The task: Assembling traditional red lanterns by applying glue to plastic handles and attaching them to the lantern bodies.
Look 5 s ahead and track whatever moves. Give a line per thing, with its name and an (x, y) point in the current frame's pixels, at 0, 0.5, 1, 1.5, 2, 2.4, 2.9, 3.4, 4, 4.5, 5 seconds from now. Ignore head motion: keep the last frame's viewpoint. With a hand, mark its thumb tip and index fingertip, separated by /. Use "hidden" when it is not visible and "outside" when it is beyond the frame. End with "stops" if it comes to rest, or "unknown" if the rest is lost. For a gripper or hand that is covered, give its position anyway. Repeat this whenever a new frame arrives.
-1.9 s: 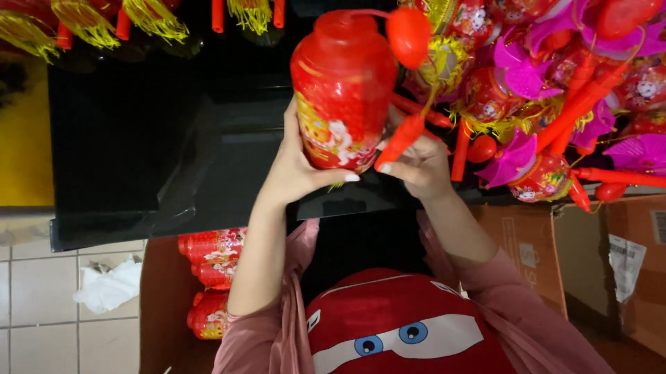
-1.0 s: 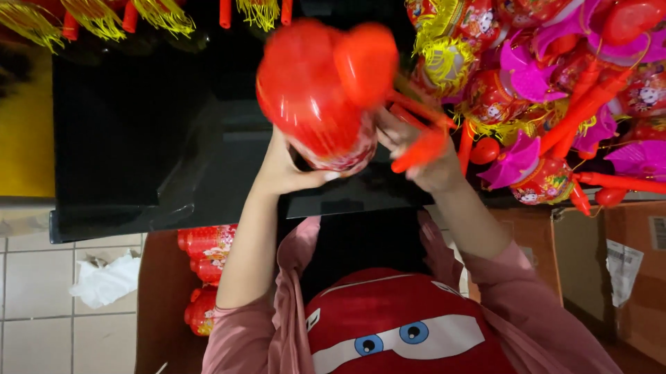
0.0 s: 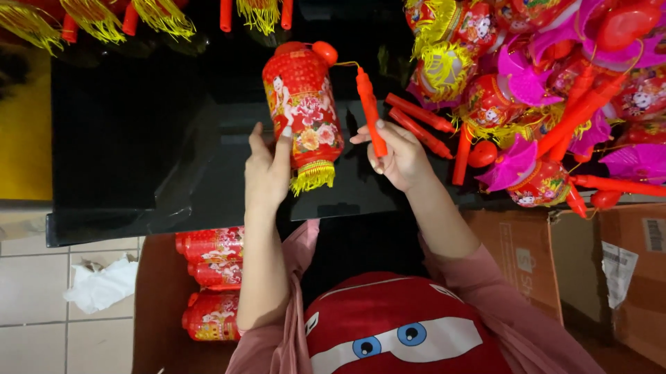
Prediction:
red lantern with yellow tassel: (304, 109) (325, 99) (277, 72) (271, 73) stops
red plastic handle tube: (371, 116) (380, 116) (379, 131) (377, 132) (377, 139) (371, 139) (375, 131) stops
left hand: (290, 133)/(263, 127) (392, 158)/(374, 147) (366, 108)/(372, 97) (354, 119)/(359, 106) (351, 123)/(358, 107) (343, 117)/(350, 106) (345, 114)/(352, 103) (341, 115)/(349, 102) (345, 107)/(354, 100) stops
right hand: (379, 123)/(361, 131) (385, 134)/(376, 125) (397, 141)/(385, 131) (394, 143)/(387, 138) (392, 148)/(390, 156) (378, 153)/(388, 150) (384, 145)/(397, 134) (383, 142)/(388, 127) (384, 144)/(386, 136) (379, 142)/(391, 129) (374, 145)/(383, 131)

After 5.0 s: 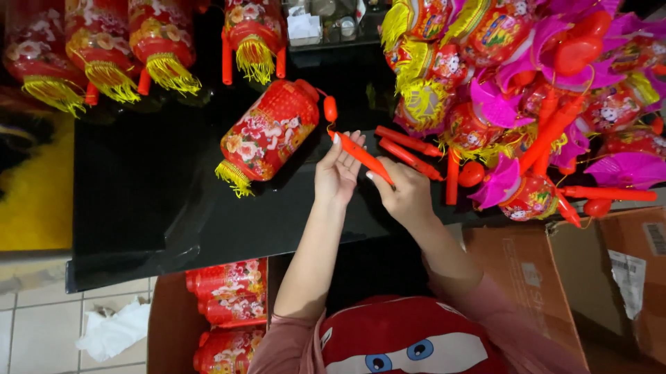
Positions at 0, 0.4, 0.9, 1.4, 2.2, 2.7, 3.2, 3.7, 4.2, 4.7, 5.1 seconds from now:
red plastic handle tube: (367, 160) (366, 153) (360, 140) (345, 121) (341, 136) (342, 128) (362, 91) (381, 173) (376, 175) (384, 181) (389, 186)
left hand: (339, 137)/(349, 133) (338, 130)/(347, 125) (327, 113)/(337, 114) (331, 112)/(338, 114) (324, 118)/(337, 113) (307, 130)/(316, 122) (300, 140)/(303, 128) (313, 147)/(320, 134) (329, 157)/(329, 139) (341, 164)/(337, 142) (346, 167)/(344, 145)
right hand: (368, 173)/(375, 160) (370, 168)/(378, 147) (373, 152)/(366, 140) (343, 126)/(344, 116) (326, 133)/(333, 116) (335, 131)/(339, 110) (348, 99)/(361, 76) (387, 188)/(396, 175) (386, 185)/(384, 178) (392, 194)/(393, 179) (391, 200)/(400, 176)

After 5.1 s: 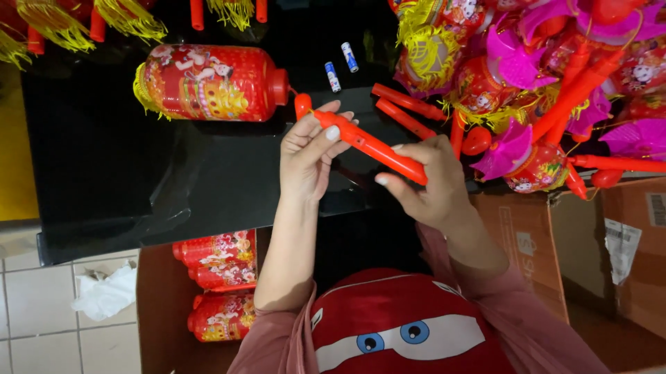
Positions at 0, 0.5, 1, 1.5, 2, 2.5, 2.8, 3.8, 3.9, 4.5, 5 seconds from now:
red lantern with yellow tassel: (211, 83) (211, 83) (211, 83) (211, 83) (211, 83) (219, 83) (233, 78) (268, 128) (232, 148) (148, 296) (192, 307)
red plastic handle tube: (385, 155) (391, 150) (392, 140) (387, 143) (383, 140) (385, 158) (381, 149) (403, 145) (386, 139) (140, 250) (166, 279)
left hand: (336, 132)/(334, 105) (335, 133)/(331, 106) (342, 131)/(337, 106) (352, 126)/(345, 99) (349, 124)/(342, 95) (369, 148)/(362, 119) (359, 141)/(354, 116) (310, 148)/(289, 68) (287, 165)/(237, 83) (124, 287)/(144, 275) (184, 307)/(187, 309)
right hand: (387, 172)/(398, 144) (398, 166)/(407, 147) (409, 147)/(411, 140) (395, 155)/(403, 173) (398, 142)/(392, 135) (389, 144)/(377, 168) (377, 162)/(380, 138) (430, 151)/(413, 145) (423, 148)/(390, 107) (179, 243)/(190, 237) (193, 295)/(195, 258)

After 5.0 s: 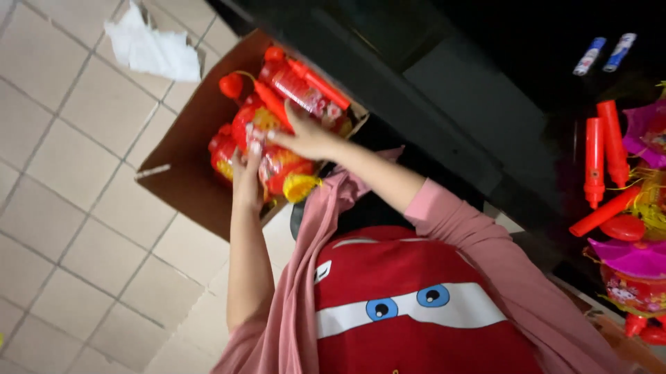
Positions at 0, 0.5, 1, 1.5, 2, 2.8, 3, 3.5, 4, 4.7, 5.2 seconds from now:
red lantern with yellow tassel: (273, 149) (266, 151) (320, 158) stops
red plastic handle tube: (275, 105) (283, 123) (310, 127) (351, 132) stops
red lantern with yellow tassel: outside outside outside hidden hidden outside outside (663, 52) outside outside (647, 87)
left hand: (258, 141)/(244, 143) (275, 165)/(233, 159) (378, 74)/(342, 48) unknown
right hand: (272, 137)/(288, 107) (275, 157)/(272, 116) (450, 117)/(447, 91) (610, 135)/(621, 113) (591, 141)/(602, 120) (573, 128)/(587, 103) (571, 128)/(586, 104) (619, 112)/(607, 88) (631, 114)/(620, 109) (627, 119)/(623, 111) (596, 125)/(619, 102)

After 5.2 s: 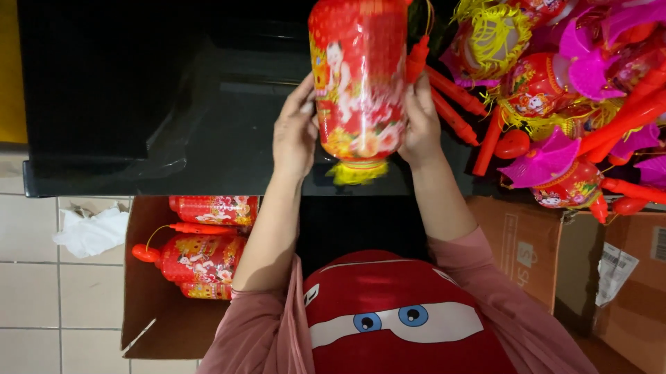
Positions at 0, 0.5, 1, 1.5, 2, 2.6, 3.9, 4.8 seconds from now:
red lantern with yellow tassel: (360, 79) (346, 82) (337, 67) (349, 78) (360, 71) (343, 74) (371, 133) (346, 56)
left hand: (308, 108)/(313, 77) (310, 117)/(318, 91) (318, 123)/(304, 74) (303, 128)/(331, 101) (320, 116)/(311, 67) (319, 130)/(314, 76) (354, 177)/(323, 97) (315, 60)/(337, 45)
right hand: (407, 88)/(410, 61) (410, 82)/(388, 52) (427, 85)/(399, 74) (438, 95)/(409, 85) (443, 89)/(406, 78) (438, 98)/(396, 96) (419, 174)/(422, 130) (423, 72)/(379, 60)

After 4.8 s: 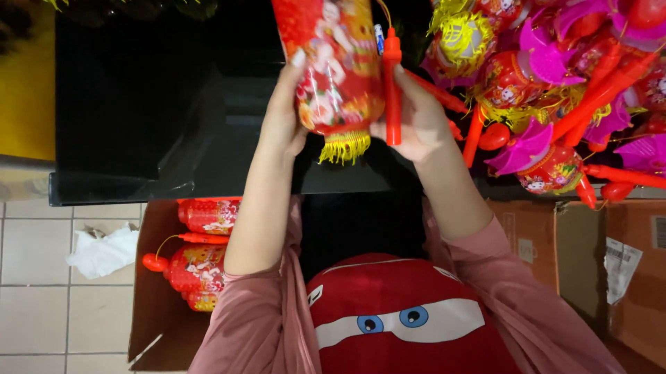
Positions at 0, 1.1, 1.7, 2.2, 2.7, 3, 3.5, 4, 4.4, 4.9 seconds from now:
red lantern with yellow tassel: (331, 60) (386, 67) (411, 45) (400, 31) (400, 27) (391, 32) (396, 23) (397, 30) (369, 52) (348, 44)
left hand: (304, 62)/(323, 53) (385, 164)/(380, 138) (365, 168)/(369, 140) (388, 131)/(382, 113) (363, 162)/(353, 143) (371, 142)/(350, 85) (357, 147)/(338, 86) (369, 133)/(366, 154) (361, 133)/(317, 53) (333, 84)/(335, 72)
right hand: (397, 68)/(361, 65) (390, 111)/(403, 54) (411, 93)/(431, 35) (407, 82)/(417, 20) (413, 75)/(415, 29) (404, 82)/(406, 24) (420, 52)/outside (410, 65)/(412, 17) (390, 92)/(382, 33) (402, 66)/(389, 51)

